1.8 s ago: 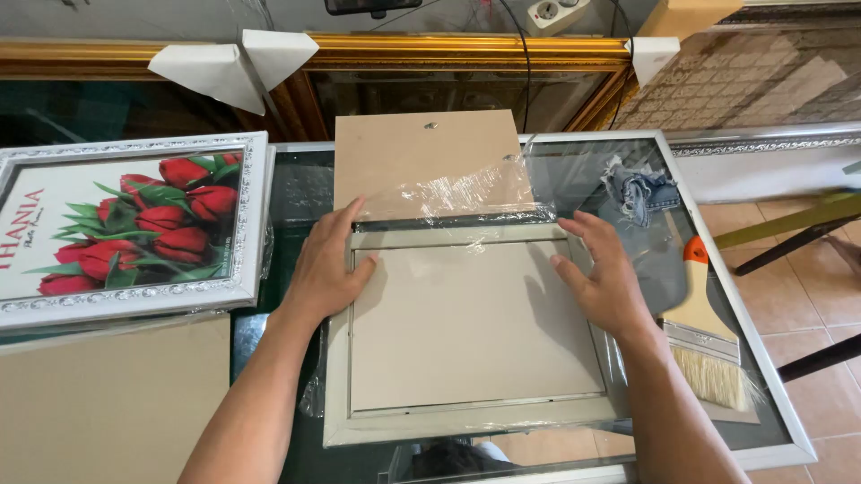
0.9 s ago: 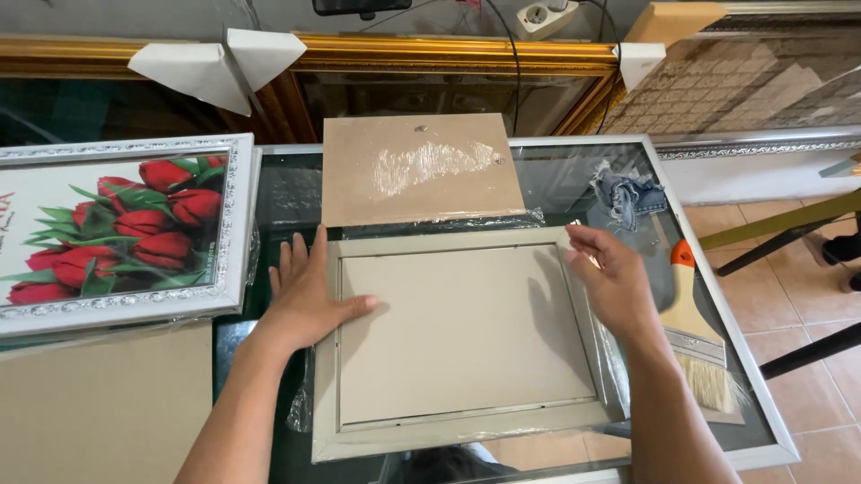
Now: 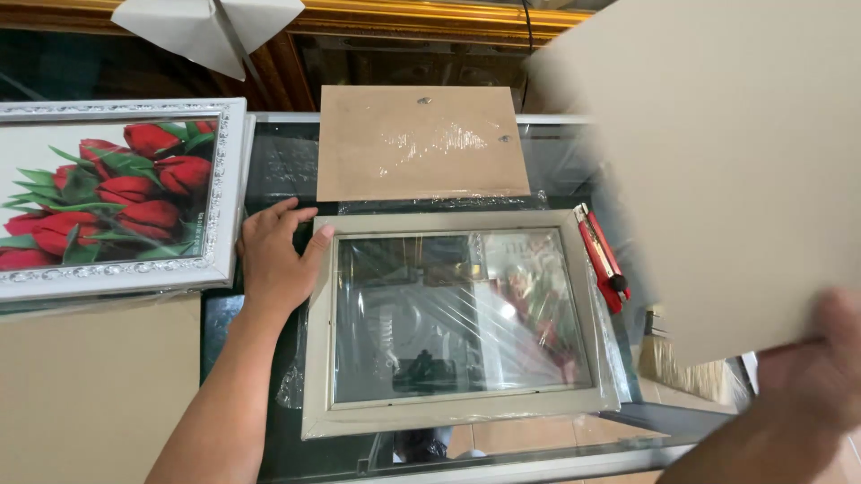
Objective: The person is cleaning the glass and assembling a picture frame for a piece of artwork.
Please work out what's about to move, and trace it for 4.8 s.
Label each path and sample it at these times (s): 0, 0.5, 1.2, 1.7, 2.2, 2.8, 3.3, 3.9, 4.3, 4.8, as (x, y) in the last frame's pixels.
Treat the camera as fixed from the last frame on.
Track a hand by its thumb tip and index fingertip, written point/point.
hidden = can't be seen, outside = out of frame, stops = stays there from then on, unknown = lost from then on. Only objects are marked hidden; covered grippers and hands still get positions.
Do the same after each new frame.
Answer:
wide paintbrush with orange-tipped handle: (679, 363) (679, 363) (679, 363) (679, 363) (679, 363) (660, 330) (395, 251) (479, 234) (424, 247) (423, 249)

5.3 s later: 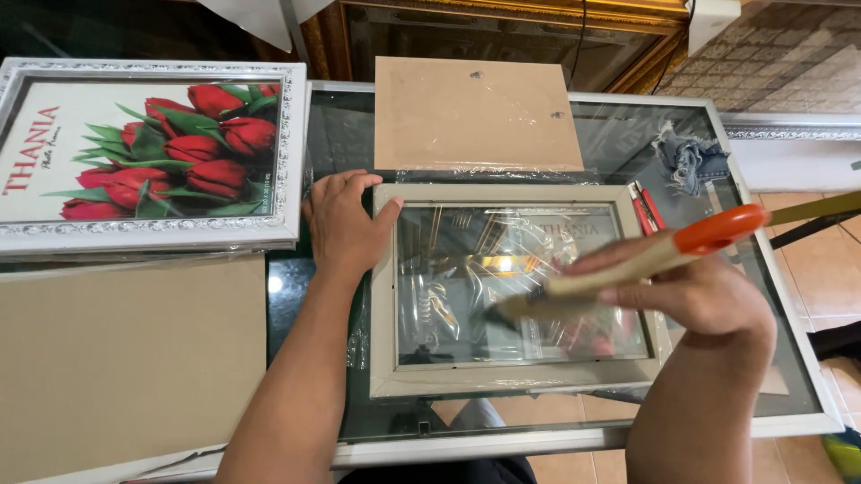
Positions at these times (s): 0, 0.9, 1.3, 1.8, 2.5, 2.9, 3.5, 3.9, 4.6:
wide paintbrush with orange-tipped handle: (612, 276) (496, 280) (475, 252) (494, 318) (694, 237) (465, 294) (624, 207) (522, 229) (669, 206)
left hand: (397, 204)/(378, 183) (396, 205)/(375, 183) (381, 192)/(376, 182) (385, 193)/(377, 183) (395, 199)/(378, 183) stops
right hand: (609, 291)/(585, 272) (487, 303)/(467, 272) (462, 269)/(440, 243) (483, 343)/(464, 317) (664, 247)/(647, 227) (447, 298)/(448, 256) (597, 201)/(605, 172) (508, 225)/(504, 199) (653, 211)/(661, 186)

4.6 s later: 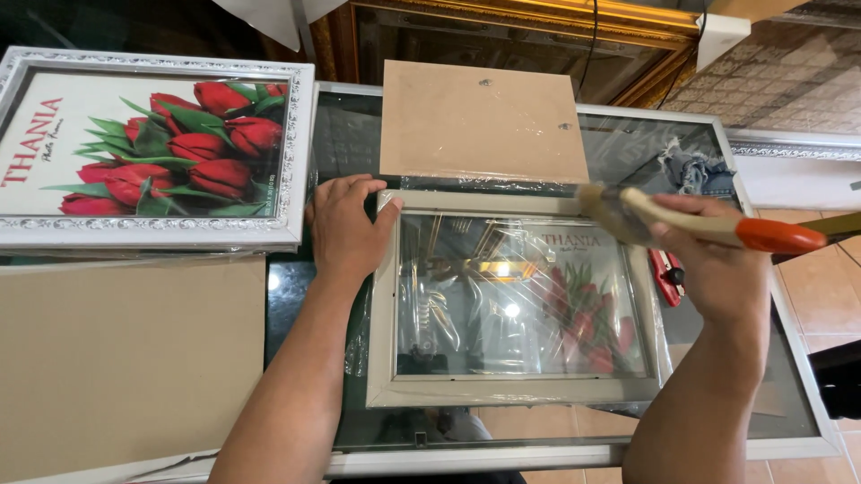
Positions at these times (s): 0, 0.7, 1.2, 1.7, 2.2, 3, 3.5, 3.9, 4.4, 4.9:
wide paintbrush with orange-tipped handle: (675, 222) (602, 281) (503, 249) (509, 332) (480, 315) (487, 279) (738, 235) (551, 313) (524, 307) (628, 266)
left hand: (398, 205)/(384, 189) (397, 205)/(383, 188) (392, 199)/(383, 187) (386, 197)/(381, 186) (396, 203)/(382, 188) (399, 205)/(382, 188) (403, 206)/(383, 180) (536, 315)/(523, 267) (528, 327)/(519, 306) (630, 280)/(630, 247)
right hand: (661, 227)/(670, 202) (589, 295)/(576, 267) (496, 273)/(490, 246) (520, 344)/(501, 324) (467, 322)/(467, 306) (479, 272)/(473, 257) (747, 238)/(751, 219) (551, 306)/(545, 289) (631, 367)/(674, 297) (591, 396)/(678, 315)

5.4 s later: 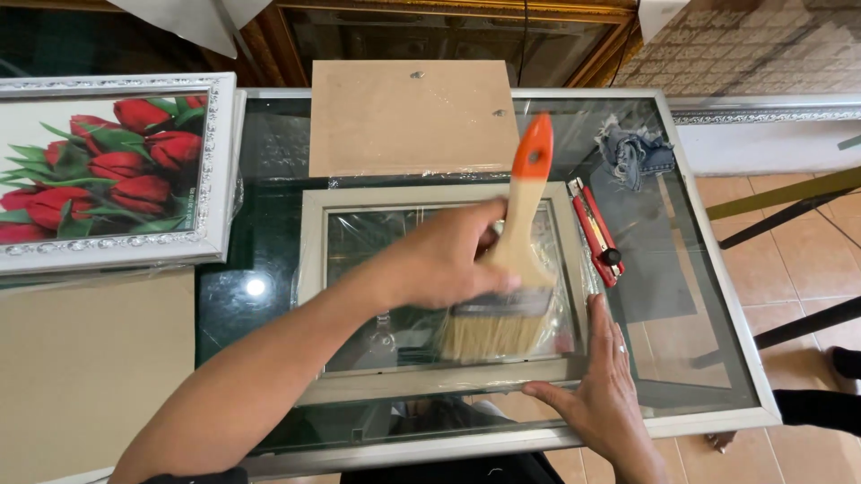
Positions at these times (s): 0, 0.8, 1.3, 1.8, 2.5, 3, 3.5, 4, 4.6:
wide paintbrush with orange-tipped handle: (511, 255) (448, 250) (427, 264) (377, 225) (290, 278) (518, 301) (241, 306) (525, 206) (303, 244)
left hand: (513, 277)/(521, 226) (445, 256)/(451, 225) (417, 270)/(428, 257) (366, 244)/(386, 220) (331, 300)/(327, 261) (533, 317)/(522, 294) (299, 317)/(283, 299) (544, 216)/(535, 196) (323, 258)/(312, 222)

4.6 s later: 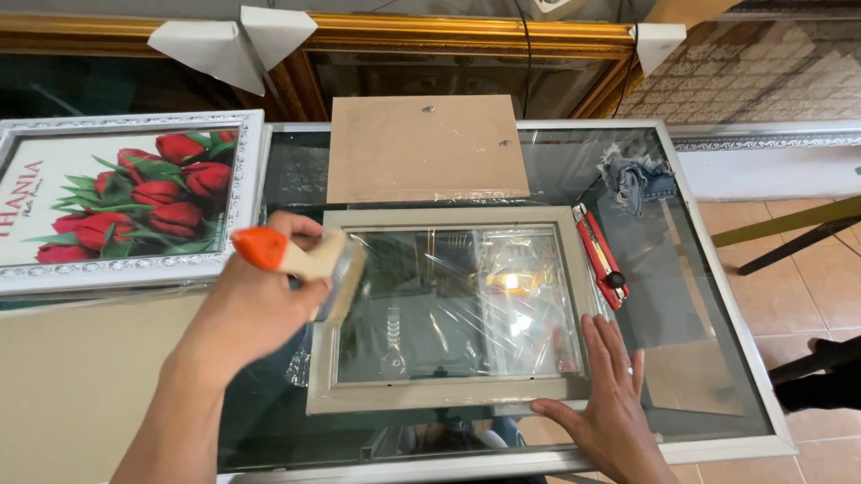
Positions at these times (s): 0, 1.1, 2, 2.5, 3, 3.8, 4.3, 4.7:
wide paintbrush with orange-tipped handle: (309, 265) (349, 298) (474, 261) (557, 257) (649, 328) (563, 230) (370, 308) (645, 291)
left hand: (329, 278)/(319, 244) (323, 224)/(324, 199) (348, 230)/(323, 213) (349, 230)/(325, 213) (341, 226)/(323, 214) (332, 222)/(322, 213) (340, 228)/(321, 210) (339, 227)/(321, 211)
right hand: (534, 401)/(590, 312) (382, 313)/(344, 289) (470, 287)/(446, 263) (535, 286)/(515, 261) (621, 370)/(590, 305) (548, 230)/(535, 211) (368, 314)/(362, 281) (614, 300)/(605, 273)

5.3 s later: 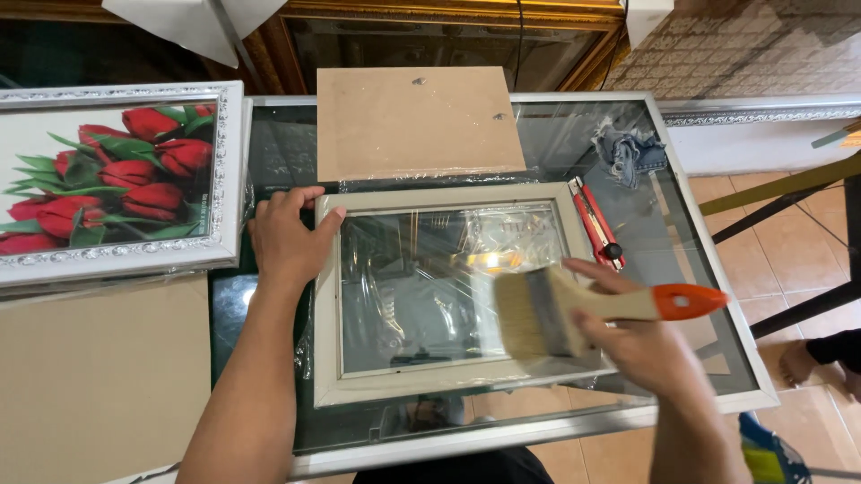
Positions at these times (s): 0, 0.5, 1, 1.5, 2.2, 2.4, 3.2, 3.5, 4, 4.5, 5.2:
wide paintbrush with orange-tipped handle: (595, 308) (544, 226) (568, 278) (533, 388) (458, 308) (396, 218) (396, 197) (504, 187) (397, 263) (618, 243) (681, 306)
left hand: (341, 212)/(321, 194) (342, 213)/(321, 195) (341, 210)/(319, 189) (342, 208)/(320, 192) (330, 203)/(322, 193) (320, 201)/(320, 193) (318, 199)/(318, 193) (337, 205)/(318, 195) stops
right hand: (571, 315)/(558, 268) (539, 240)/(532, 213) (548, 302)/(532, 277) (528, 383)/(497, 361) (438, 343)/(415, 317) (394, 249)/(372, 217) (385, 196)/(387, 178) (492, 190)/(489, 171) (393, 275)/(396, 238) (582, 250)/(581, 223) (660, 305)/(651, 283)

